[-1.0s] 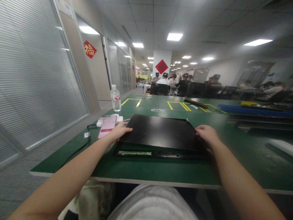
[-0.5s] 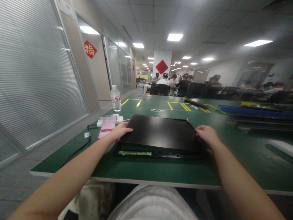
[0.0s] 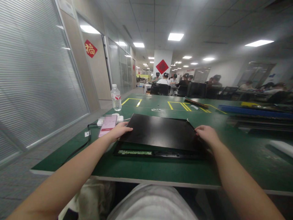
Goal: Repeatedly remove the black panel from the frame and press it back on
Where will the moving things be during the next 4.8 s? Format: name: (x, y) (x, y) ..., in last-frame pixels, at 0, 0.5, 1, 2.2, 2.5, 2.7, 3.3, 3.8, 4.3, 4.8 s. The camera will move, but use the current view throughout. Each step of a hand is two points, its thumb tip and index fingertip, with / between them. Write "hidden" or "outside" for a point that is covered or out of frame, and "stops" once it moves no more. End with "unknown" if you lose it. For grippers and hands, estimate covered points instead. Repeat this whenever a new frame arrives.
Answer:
left hand: (135, 130)/(134, 126) (136, 130)/(135, 126) (135, 130)/(135, 126) (135, 130)/(133, 125) (135, 130)/(133, 125) (134, 128)/(133, 124) (133, 126)/(133, 123) (132, 130)/(131, 130) stops

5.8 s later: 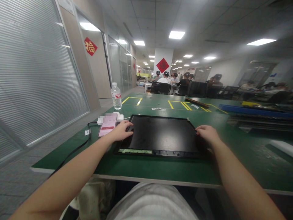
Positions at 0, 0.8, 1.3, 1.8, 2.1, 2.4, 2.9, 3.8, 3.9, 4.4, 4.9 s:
left hand: (134, 133)/(133, 126) (132, 146)/(140, 132) (129, 149)/(140, 133) (130, 147)/(140, 135) (132, 146)/(139, 134) (132, 131)/(135, 128) (125, 132)/(134, 128) (125, 132)/(132, 130) (125, 132)/(132, 129) stops
right hand: (199, 131)/(195, 131) (193, 133)/(189, 131) (193, 133)/(189, 131) (193, 133)/(189, 131) (193, 133)/(189, 131) (196, 131)/(193, 130) (197, 134)/(194, 134) (199, 137)/(194, 134) (199, 137)/(193, 133) stops

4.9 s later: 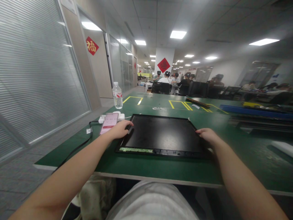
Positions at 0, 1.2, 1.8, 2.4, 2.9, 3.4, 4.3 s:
left hand: (125, 130)/(133, 126) (128, 131)/(136, 126) (133, 125)/(131, 120) (135, 124)/(132, 118) (136, 127)/(136, 121) (136, 126)/(136, 117) (136, 126)/(137, 117)

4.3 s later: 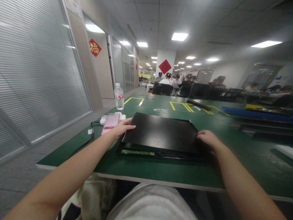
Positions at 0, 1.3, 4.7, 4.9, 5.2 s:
black flat panel: (164, 131) (164, 131) (213, 122) stops
left hand: (137, 128)/(138, 119) (137, 127)/(137, 119) (135, 134)/(138, 128) stops
right hand: (198, 137)/(196, 137) (198, 137)/(196, 137) (234, 126)/(233, 125) (221, 128)/(225, 126) (218, 130)/(222, 128)

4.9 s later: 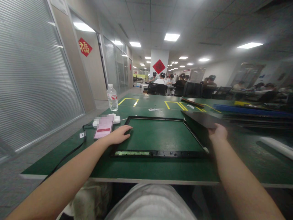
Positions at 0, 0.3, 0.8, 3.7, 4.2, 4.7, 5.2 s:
black flat panel: (205, 120) (205, 122) (205, 122) (163, 118) (158, 119) (153, 120) (153, 123)
left hand: (130, 135)/(133, 129) (130, 135)/(133, 130) (130, 135)/(134, 130) (126, 118)/(129, 114) (121, 118)/(123, 111) (121, 118)/(123, 111) (123, 120)/(125, 114)
right hand: (213, 124)/(217, 122) (210, 126)/(214, 125) (209, 129)/(212, 127) (201, 120)/(199, 120) (192, 125)/(190, 126) (189, 128)/(186, 127) (192, 125)/(190, 126)

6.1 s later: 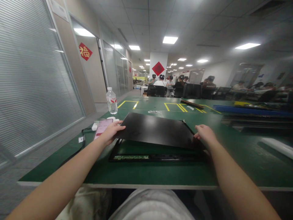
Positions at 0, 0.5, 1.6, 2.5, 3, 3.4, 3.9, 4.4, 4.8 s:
left hand: (127, 128)/(126, 123) (128, 129)/(127, 124) (128, 133)/(126, 128) (129, 133)/(127, 129) (129, 133)/(128, 127) (129, 134)/(127, 127) (129, 134)/(128, 127) (131, 132)/(130, 127) (132, 132)/(130, 127)
right hand: (195, 127)/(194, 129) (195, 127)/(194, 130) (195, 131)/(194, 132) (196, 132)/(194, 134) stops

